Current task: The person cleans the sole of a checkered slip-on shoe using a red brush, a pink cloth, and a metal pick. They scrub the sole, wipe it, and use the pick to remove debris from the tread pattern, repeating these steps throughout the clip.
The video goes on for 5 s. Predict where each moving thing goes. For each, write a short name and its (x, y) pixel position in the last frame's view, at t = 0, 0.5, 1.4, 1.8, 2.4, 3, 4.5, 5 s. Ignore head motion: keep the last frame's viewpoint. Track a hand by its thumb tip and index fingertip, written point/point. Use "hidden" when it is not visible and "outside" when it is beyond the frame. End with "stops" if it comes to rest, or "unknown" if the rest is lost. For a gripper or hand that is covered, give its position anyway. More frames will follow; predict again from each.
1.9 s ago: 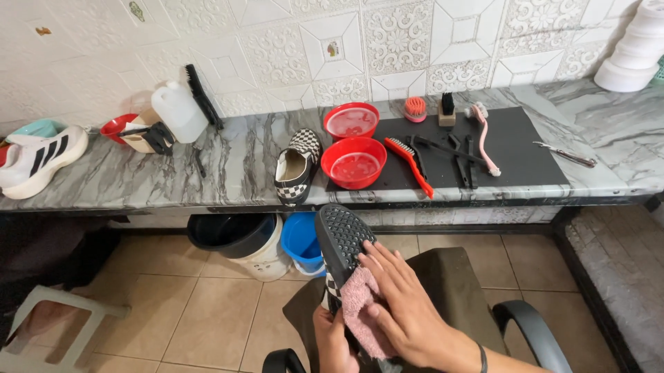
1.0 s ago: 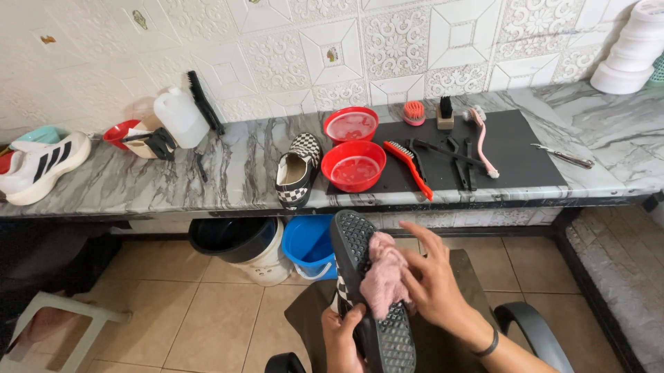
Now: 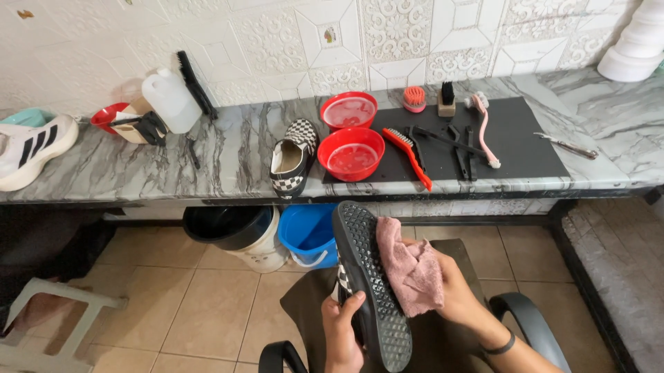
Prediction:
checkered slip-on shoe: (369, 286) (373, 289) (355, 272) (358, 279) (352, 277) (359, 290) hidden hidden
pink cloth: (410, 269) (397, 261) (392, 301) (383, 277) (383, 300) (447, 214) (540, 146) (540, 146)
red long-handled brush: (409, 156) (409, 156) (409, 156) (409, 156) (409, 156) (409, 156) (396, 94) (370, 101)
left hand: (363, 290)/(362, 290) (367, 298)/(367, 293) (359, 287)/(363, 288) (360, 290)/(359, 297) (350, 288)/(351, 286) (333, 299)/(340, 287) unknown
right hand: (400, 275)/(394, 243) (400, 274)/(389, 248) (393, 319)/(377, 302) (394, 304)/(376, 272) (400, 319)/(374, 303) (468, 227)/(450, 212) (406, 97)/(410, 101) (376, 105)/(385, 101)

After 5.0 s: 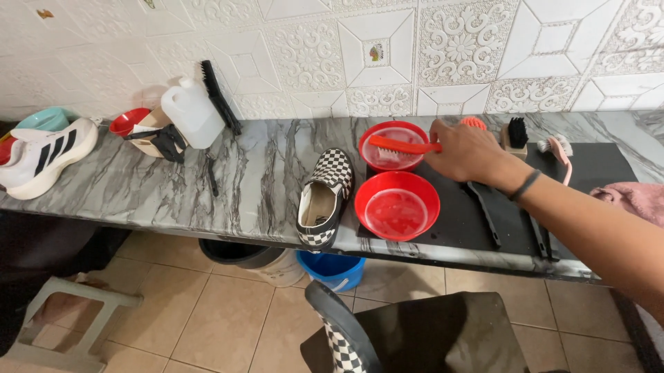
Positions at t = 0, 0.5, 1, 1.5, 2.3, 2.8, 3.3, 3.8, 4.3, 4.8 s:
checkered slip-on shoe: hidden (341, 362) outside outside outside (407, 348) (400, 344) (379, 343) (335, 340) (338, 342)
red long-handled brush: (420, 148) (427, 207) (500, 323) (481, 366) (488, 336) outside (474, 327) outside (422, 147) (421, 170)
right hand: (427, 153)/(437, 144) (436, 213)/(442, 205) (520, 325)/(508, 317) (458, 372)/(485, 363) (461, 340)/(493, 334) outside (453, 325)/(481, 326) (428, 370)/(451, 367) (439, 157)/(433, 147) (442, 173)/(425, 167)

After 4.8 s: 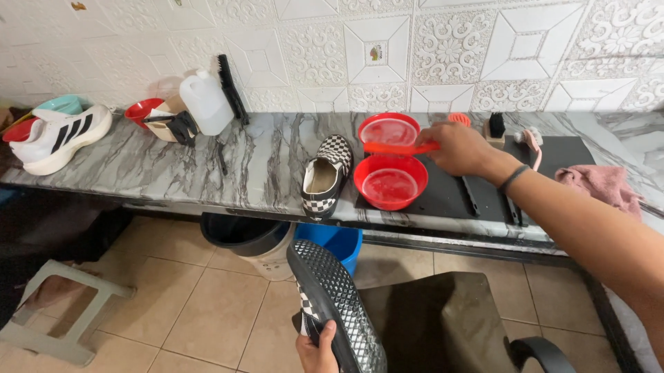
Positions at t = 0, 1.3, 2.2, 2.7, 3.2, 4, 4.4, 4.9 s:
checkered slip-on shoe: (334, 309) (419, 275) (411, 275) (420, 274) (398, 270) (381, 268) (392, 271) (400, 275)
red long-handled brush: (413, 149) (475, 259) (469, 291) (489, 226) (467, 290) (453, 265) (451, 306) (453, 284)
left hand: (330, 322)/(320, 338) (415, 280)/(405, 292) (407, 273)/(404, 290) (409, 279)/(405, 291) (393, 272)/(392, 278) (382, 280)/(378, 279) (393, 277)/(392, 278) (401, 279)/(401, 291)
right hand: (430, 150)/(416, 146) (450, 254)/(478, 254) (440, 289)/(468, 288) (466, 216)/(496, 222) (436, 286)/(463, 287) (430, 261)/(457, 264) (421, 305)/(448, 303) (422, 289)/(449, 285)

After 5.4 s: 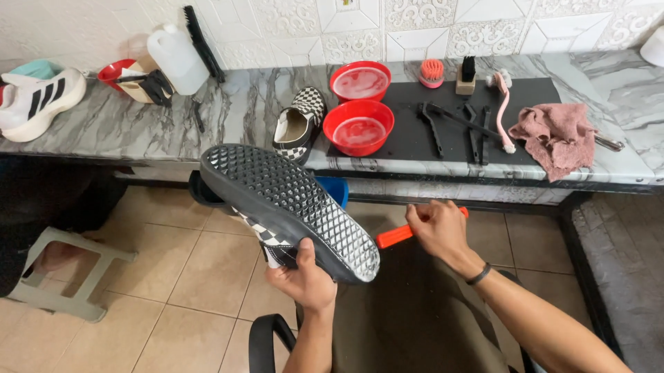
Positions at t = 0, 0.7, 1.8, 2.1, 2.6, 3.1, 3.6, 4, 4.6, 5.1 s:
checkered slip-on shoe: (290, 213) (297, 232) (303, 220) (311, 220) (301, 218) (312, 215) (321, 213) (305, 229) (321, 225) (358, 206)
pink cloth: (555, 137) (555, 137) (555, 137) (555, 137) (555, 137) (555, 137) (555, 137) (555, 137) (557, 128) (575, 196)
red long-handled brush: (420, 227) (414, 238) (413, 250) (401, 268) (433, 230) (408, 235) (391, 234) (436, 123) (427, 131) (427, 131)
left hand: (305, 238)/(293, 226) (302, 256)/(298, 242) (313, 240)/(304, 262) (320, 242)/(319, 264) (296, 222)/(291, 237) (318, 218)/(311, 240) (319, 227)/(320, 224) (304, 240)/(303, 248) (318, 233)/(318, 243) (362, 222)/(357, 218)
right hand: (411, 207)/(432, 227) (406, 218)/(424, 243) (416, 219)/(429, 248) (408, 231)/(420, 263) (424, 209)/(438, 231) (387, 209)/(419, 224) (373, 210)/(408, 221) (438, 128)/(438, 114) (548, 118)/(533, 128) (573, 176)/(572, 155)

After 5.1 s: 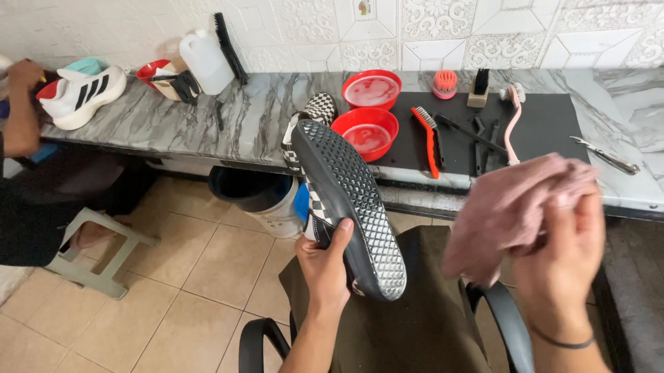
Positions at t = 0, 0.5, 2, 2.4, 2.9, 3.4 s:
checkered slip-on shoe: (347, 207) (309, 209) (303, 228) (310, 226) (319, 222) (330, 235)
pink cloth: (510, 209) (367, 274) (373, 279) (358, 272) (359, 249) (362, 258)
left hand: (348, 223)/(345, 219) (327, 228)/(325, 227) (312, 243)/(307, 256) (323, 248)/(325, 249) (332, 249)/(334, 251) (340, 258)/(341, 267)
right hand: (556, 194)/(559, 174) (382, 289)/(397, 299) (407, 283)/(391, 270) (357, 284)/(363, 278) (365, 283)/(363, 263) (380, 284)/(367, 265)

